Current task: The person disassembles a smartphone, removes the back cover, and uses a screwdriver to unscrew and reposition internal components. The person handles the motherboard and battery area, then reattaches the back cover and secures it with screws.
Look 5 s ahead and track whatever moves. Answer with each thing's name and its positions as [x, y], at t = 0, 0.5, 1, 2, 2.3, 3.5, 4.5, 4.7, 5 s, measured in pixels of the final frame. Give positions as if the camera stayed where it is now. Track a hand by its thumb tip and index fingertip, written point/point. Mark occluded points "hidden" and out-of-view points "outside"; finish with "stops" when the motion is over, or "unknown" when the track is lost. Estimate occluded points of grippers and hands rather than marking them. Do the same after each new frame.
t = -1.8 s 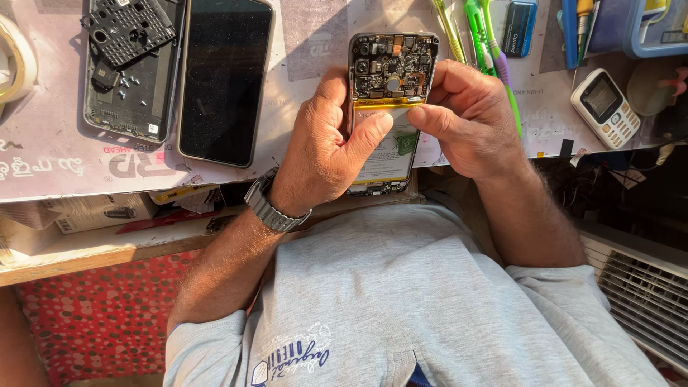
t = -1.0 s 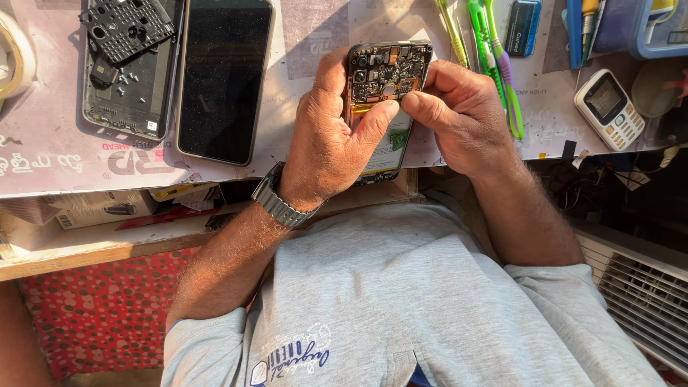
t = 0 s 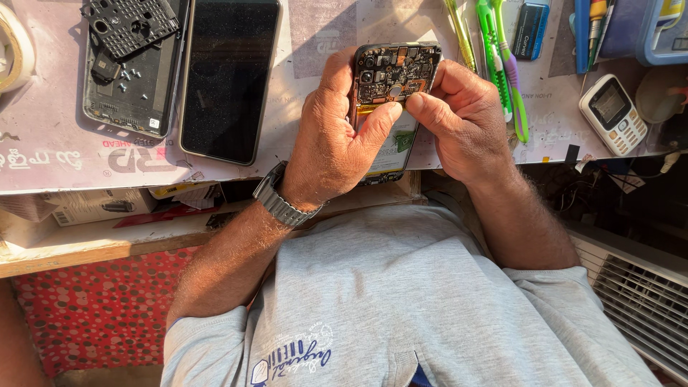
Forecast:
right hand: [413, 100]/[404, 86] [416, 106]/[405, 87] [423, 112]/[408, 89] [422, 109]/[410, 90] [423, 110]/[409, 91] [421, 124]/[409, 104] [425, 116]/[412, 99] [421, 115]/[412, 111] [423, 112]/[413, 105]

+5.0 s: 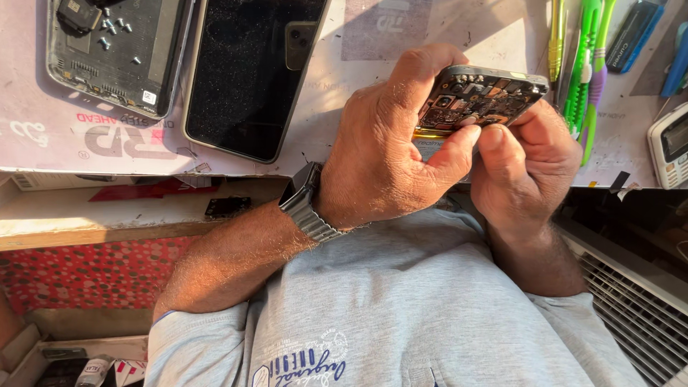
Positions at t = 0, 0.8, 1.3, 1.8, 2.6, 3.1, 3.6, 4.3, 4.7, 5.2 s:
opened smartphone with exposed battery: [468, 124] [452, 117] [457, 120] [460, 119] [460, 119] [460, 118] [462, 124] [453, 127] [460, 127] [450, 118]
left hand: [469, 135]/[457, 62] [469, 116]/[439, 52] [457, 129]/[441, 64] [462, 123]/[446, 52] [462, 126]/[443, 56] [459, 126]/[447, 58] [465, 129]/[455, 58] [468, 124]/[453, 59] [469, 125]/[457, 55] [461, 112]/[439, 50]
right hand: [501, 134]/[483, 117] [486, 134]/[483, 105] [493, 127]/[488, 104] [499, 123]/[487, 99] [495, 120]/[487, 101] [494, 118]/[489, 96] [494, 121]/[489, 104] [488, 120]/[481, 108] [491, 123]/[487, 113] [470, 145]/[481, 96]

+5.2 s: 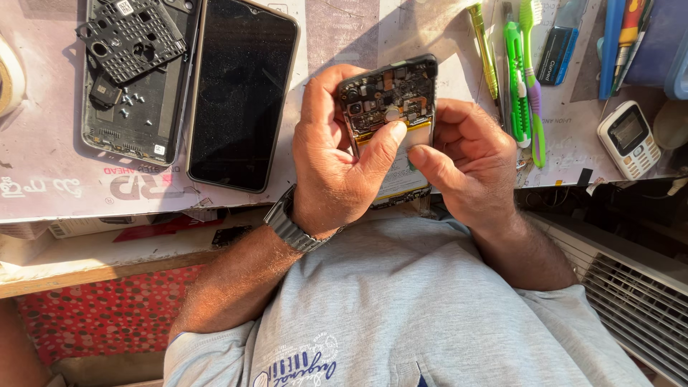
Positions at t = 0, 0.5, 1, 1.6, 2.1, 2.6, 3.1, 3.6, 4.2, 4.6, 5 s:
opened smartphone with exposed battery: [392, 133] [406, 151] [406, 158] [406, 159] [410, 163] [408, 163] [419, 115] [415, 124] [411, 133] stops
left hand: [399, 127]/[369, 82] [403, 138]/[391, 96] [394, 150]/[394, 104] [397, 146]/[389, 98] [399, 148]/[377, 72] [403, 146]/[375, 73] [406, 138]/[391, 74] [404, 139]/[392, 99] [402, 128]/[395, 98] stops
right hand: [415, 153]/[418, 113] [434, 160]/[431, 124] [420, 170]/[425, 133] [419, 168]/[426, 132] [417, 169]/[424, 135] [416, 170]/[422, 137] [452, 124]/[451, 86] [439, 99]/[437, 95] [426, 119]/[422, 96] [435, 112]/[437, 103] [435, 116]/[433, 107]

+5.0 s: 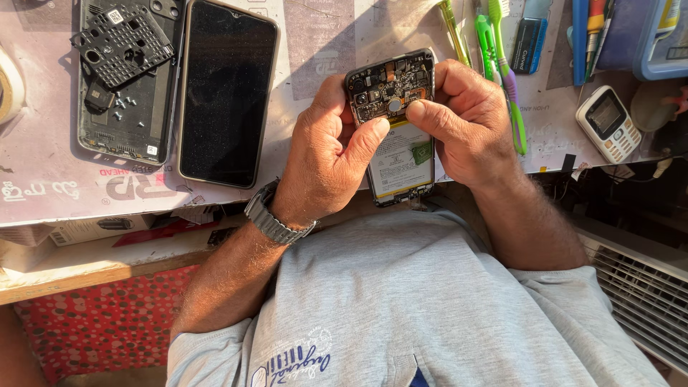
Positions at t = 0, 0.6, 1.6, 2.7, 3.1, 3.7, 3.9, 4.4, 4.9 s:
opened smartphone with exposed battery: [397, 129] [390, 125] [402, 98] [413, 99] [402, 114] stops
left hand: [381, 121]/[374, 94] [377, 119]/[372, 87] [400, 138]/[373, 79] [396, 152]/[381, 96] [392, 128]/[384, 92] [395, 132]/[385, 88] [395, 135]/[385, 87] [391, 130]/[382, 95] [392, 132]/[379, 102]
right hand: [417, 109]/[415, 101] [422, 108]/[408, 94] [412, 132]/[410, 90] [428, 100]/[419, 75] [445, 101]/[423, 81] [421, 101]/[413, 76] [419, 97]/[409, 74] [428, 98]/[407, 74] [422, 94]/[404, 72]

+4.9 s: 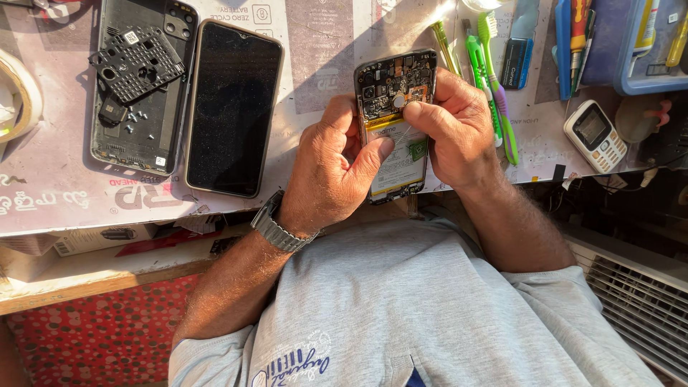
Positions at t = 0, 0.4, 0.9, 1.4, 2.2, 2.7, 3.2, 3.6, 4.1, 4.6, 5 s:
opened smartphone with exposed battery: [394, 128] [393, 126] [388, 118] [397, 108] [394, 105] [393, 110] [397, 114] [391, 118] [393, 114] [392, 121] [385, 124]
left hand: [387, 142]/[374, 114] [388, 143]/[373, 119] [381, 129]/[367, 108] [394, 143]/[371, 96] [374, 123]/[366, 115] [380, 122]/[371, 112] [381, 129]/[370, 115] [384, 123]/[376, 107] [378, 124]/[357, 100] [196, 189]/[123, 181] [174, 180]/[116, 177]
right hand: [414, 106]/[397, 87] [387, 117]/[388, 97] [401, 136]/[392, 93] [407, 140]/[405, 94] [411, 141]/[409, 108] [419, 115]/[401, 104] [405, 117]/[402, 90] [423, 112]/[398, 92] [414, 127]/[405, 91] [400, 130]/[434, 61] [391, 137]/[423, 69]

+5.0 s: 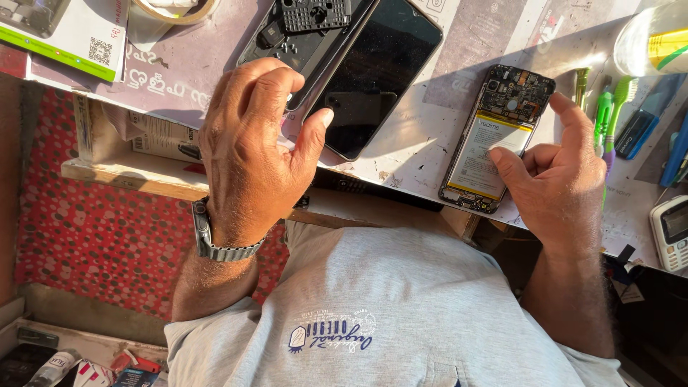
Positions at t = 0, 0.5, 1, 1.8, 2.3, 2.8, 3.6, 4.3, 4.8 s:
yellow-green precision screwdriver: [581, 88] [581, 88] [581, 88] [609, 90] [630, 156] [640, 158] [638, 169] [601, 165] [599, 163]
black perforated motherboard cover: [315, 13] [315, 13] [315, 13] [315, 13] [315, 13] [322, 13] [334, 14] [527, 91] [526, 91]
left hand: [325, 112]/[294, 87] [388, 123]/[373, 97] [426, 161]/[409, 153] [306, 86]/[276, 95] [299, 51]/[304, 18] unknown
right hand: [496, 154]/[556, 103] [495, 170]/[506, 166] [591, 149]/[617, 137] [604, 107]/[617, 103] [656, 155]/[640, 155] [662, 161]/[655, 158] [665, 176]/[658, 161] [626, 169]/[608, 156] [619, 167]/[603, 153]

